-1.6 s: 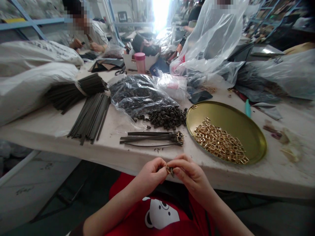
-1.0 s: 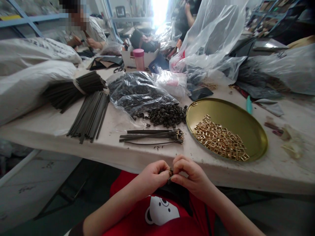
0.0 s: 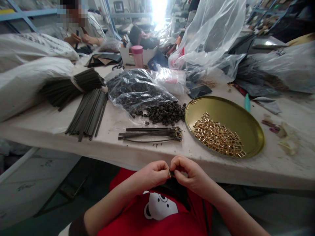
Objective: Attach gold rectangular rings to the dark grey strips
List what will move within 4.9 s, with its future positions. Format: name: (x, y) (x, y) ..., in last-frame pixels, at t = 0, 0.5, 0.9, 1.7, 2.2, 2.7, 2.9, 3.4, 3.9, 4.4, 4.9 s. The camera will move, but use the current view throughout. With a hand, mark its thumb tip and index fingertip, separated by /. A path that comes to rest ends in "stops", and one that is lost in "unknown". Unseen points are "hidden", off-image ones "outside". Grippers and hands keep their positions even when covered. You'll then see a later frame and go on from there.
dark grey strip: (172, 174) (165, 162) (164, 160) (163, 161) (163, 153) (156, 149) (157, 152) (160, 151) (160, 154) (159, 153) (157, 148)
gold rectangular ring: (170, 174) (170, 161) (166, 157) (171, 164) (167, 156) (164, 149) (165, 151) hidden hidden hidden (160, 149)
small dark keeper loop: hidden hidden hidden hidden hidden hidden (175, 121) (170, 149) (166, 152) (162, 150) (162, 146)
left hand: (171, 175)/(168, 175) (171, 165)/(170, 169) (169, 160)/(167, 169) (165, 163)/(167, 153) (165, 154)/(169, 156) (163, 149)/(164, 153) (164, 151)/(165, 155) (168, 151)/(167, 156) (165, 154)/(168, 156) (160, 153)/(165, 156) (157, 151)/(161, 145)
right hand: (177, 173)/(173, 172) (172, 165)/(172, 161) (171, 169)/(166, 160) (171, 158)/(172, 163) (168, 144)/(168, 147) (177, 120)/(175, 122) (178, 121)/(177, 123) (169, 149)/(173, 146) (164, 154)/(173, 153) (165, 151)/(164, 153) (164, 148)/(163, 147)

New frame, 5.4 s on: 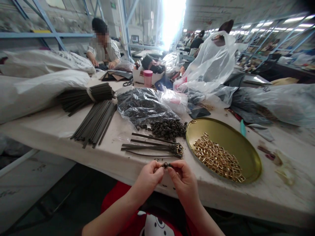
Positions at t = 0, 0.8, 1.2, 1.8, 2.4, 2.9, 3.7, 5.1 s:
dark grey strip: (163, 167) (163, 174) (160, 171) (164, 174) (169, 177) (163, 177) (160, 177) (162, 182)
gold rectangular ring: (166, 166) (164, 169) (168, 166) (171, 166) (177, 173) (173, 174) (171, 172) (170, 180)
left hand: (164, 167)/(164, 171) (163, 175)/(169, 162) (160, 171)/(161, 153) (166, 170)/(167, 158) (168, 175)/(169, 161) (171, 177)/(173, 179) (173, 178)/(171, 179) (167, 184)/(164, 188)
right hand: (170, 168)/(170, 167) (166, 166)/(163, 163) (163, 166)/(157, 161) (170, 169)/(165, 159) (174, 175)/(168, 164) (174, 177)/(168, 161) (174, 171)/(167, 166) (173, 177)/(172, 180)

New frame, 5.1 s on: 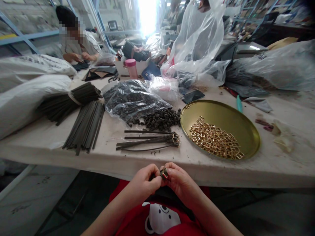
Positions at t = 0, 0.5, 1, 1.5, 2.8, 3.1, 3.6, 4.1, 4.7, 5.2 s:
dark grey strip: (160, 175) (161, 182) (159, 182) (159, 182) (163, 167) (154, 145) (145, 146) stops
gold rectangular ring: (165, 173) (167, 178) (169, 179) (172, 176) hidden (173, 142) hidden hidden hidden hidden
dark grey strip: hidden hidden hidden hidden hidden hidden (91, 119) (89, 120) (164, 186) (156, 179)
left hand: (162, 178)/(160, 182) (160, 183)/(158, 182) (158, 189)/(158, 189) (158, 185)/(159, 177) (162, 172)/(160, 181) (157, 148)/(158, 149) (102, 121)/(101, 119) (92, 120)/(91, 118) (157, 193)/(164, 190) (159, 181)/(165, 173)
right hand: (167, 171)/(167, 172) (161, 183)/(160, 181) (163, 178)/(162, 182) (167, 174)/(165, 178) (166, 170)/(160, 165) (173, 147)/(170, 141) unknown

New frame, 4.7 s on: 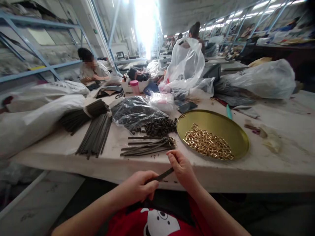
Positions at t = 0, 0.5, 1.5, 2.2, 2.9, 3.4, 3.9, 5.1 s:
dark grey strip: (160, 178) (154, 173) (155, 163) (156, 165) (151, 155) (156, 162) (149, 153) (151, 152)
left hand: (155, 183)/(160, 182) (156, 173)/(162, 168) (157, 161)/(157, 161) (158, 167)/(163, 166) (151, 156)/(156, 153) (153, 166)/(158, 163) (148, 154)/(153, 155) (151, 154)/(153, 157)
right hand: (171, 153)/(168, 156) (166, 153)/(163, 154) (160, 161)/(156, 161) (166, 163)/(163, 165) (155, 152)/(155, 155) (161, 156)/(163, 160) (171, 140)/(173, 144) (177, 136)/(175, 138)

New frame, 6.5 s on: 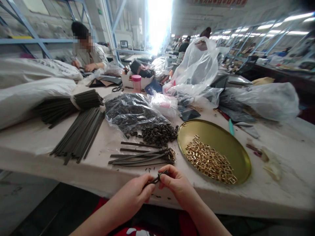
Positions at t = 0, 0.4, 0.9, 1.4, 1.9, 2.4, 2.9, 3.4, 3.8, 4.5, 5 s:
dark grey strip: (154, 182) (159, 182) (155, 175) (152, 168) (145, 172) (144, 172) (146, 175) (146, 178) (146, 178) (146, 177) (146, 175)
gold rectangular ring: hidden hidden (192, 141) (164, 168) (157, 178) (156, 179) (154, 180) (155, 177) (154, 182) (153, 189) (153, 182)
small dark keeper loop: (159, 176) (156, 183) hidden hidden hidden hidden hidden hidden hidden hidden hidden
left hand: (154, 184)/(155, 192) (154, 185)/(155, 181) (156, 177)/(155, 184) (157, 171)/(155, 177) (152, 176)/(149, 182) (151, 177)/(148, 182) (152, 179)/(150, 184) (154, 180)/(153, 183) (152, 181)/(150, 189) (154, 178)/(150, 186) (152, 176)/(149, 185)
right hand: (160, 177)/(160, 174) (152, 189)/(153, 183) (195, 145)/(192, 147) (166, 169)/(162, 170) (160, 178)/(155, 174) (159, 178)/(156, 173) (155, 180)/(155, 182) (156, 177)/(156, 180) (152, 186)/(151, 193) (152, 185)/(149, 190) (154, 184)/(150, 180)

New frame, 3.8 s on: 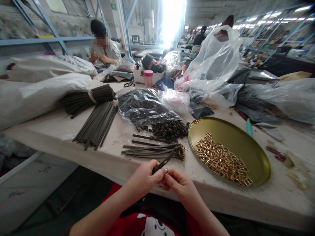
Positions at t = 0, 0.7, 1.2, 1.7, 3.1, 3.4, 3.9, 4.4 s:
dark grey strip: (157, 168) (158, 167) (157, 165) (158, 166) (161, 174) (160, 176) stops
gold rectangular ring: (166, 172) (165, 178) (165, 172) (166, 172) (165, 173) (164, 179) (166, 184) (164, 181)
left hand: (164, 171)/(161, 178) (165, 169)/(161, 176) (164, 166)/(160, 174) (165, 168)/(163, 173) (163, 176)/(166, 179) (166, 179)/(166, 184) (165, 183)/(162, 189) (162, 180)/(158, 187)
right hand: (164, 175)/(162, 182) (163, 175)/(160, 179) (166, 174)/(161, 170) (167, 174)/(163, 164) (167, 172)/(166, 170) (166, 174)/(166, 175) (170, 184)/(167, 184) (174, 181)/(165, 181)

